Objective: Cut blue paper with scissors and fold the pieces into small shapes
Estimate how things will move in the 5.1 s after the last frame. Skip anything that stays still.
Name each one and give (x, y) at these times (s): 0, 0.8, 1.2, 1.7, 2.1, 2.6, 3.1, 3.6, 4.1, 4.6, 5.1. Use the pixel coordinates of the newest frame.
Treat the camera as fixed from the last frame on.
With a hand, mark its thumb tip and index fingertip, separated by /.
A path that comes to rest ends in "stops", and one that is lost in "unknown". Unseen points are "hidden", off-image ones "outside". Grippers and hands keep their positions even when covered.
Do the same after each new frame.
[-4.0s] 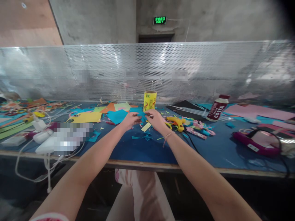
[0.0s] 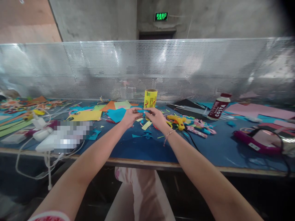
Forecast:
left hand: (144, 114)/(142, 109) (144, 116)/(142, 110) (145, 117)/(143, 112) (118, 109)/(109, 99) (113, 109)/(109, 107) (141, 113)/(140, 116) stops

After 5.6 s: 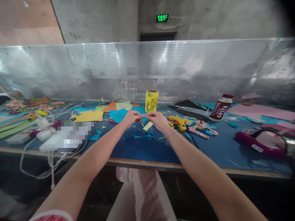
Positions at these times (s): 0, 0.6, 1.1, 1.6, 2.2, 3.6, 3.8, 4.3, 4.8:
left hand: (146, 116)/(142, 117) (142, 112)/(140, 116) (140, 111)/(138, 115) (141, 112)/(139, 116) (145, 118)/(141, 115) (141, 114)/(141, 114) stops

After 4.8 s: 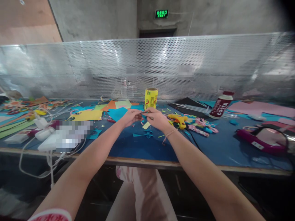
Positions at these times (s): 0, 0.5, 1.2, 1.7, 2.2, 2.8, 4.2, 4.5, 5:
right hand: (148, 116)/(141, 116) (148, 107)/(147, 112) (146, 111)/(146, 115) (150, 106)/(147, 114) (145, 112)/(147, 118) (144, 116)/(145, 119) (145, 111)/(146, 113) (144, 113)/(146, 110) (145, 113)/(147, 113)

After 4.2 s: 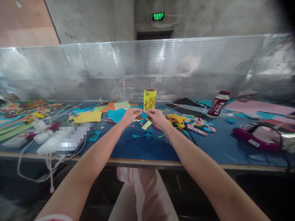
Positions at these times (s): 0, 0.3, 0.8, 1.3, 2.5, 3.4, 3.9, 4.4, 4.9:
small blue paper piece: (144, 115) (143, 112) (143, 113) (143, 113) (143, 112) (137, 109) (138, 109) (140, 111) (144, 114)
red-handled scissors: (156, 126) (156, 126) (156, 126) (156, 126) (156, 126) (156, 123) (157, 113) (157, 110) (157, 108)
left hand: (142, 113)/(144, 112) (140, 110)/(141, 110) (141, 116)/(145, 115) (143, 114)/(143, 119) (141, 112)/(140, 112) (137, 109)/(134, 110) (137, 109)/(134, 110) (139, 113)/(138, 111) (145, 116)/(143, 111)
right hand: (144, 112)/(145, 114) (143, 114)/(145, 111) (144, 114)/(146, 113) (144, 113)/(146, 114) (145, 115)/(145, 113) (158, 124)/(160, 125) (152, 111)/(157, 114) unknown

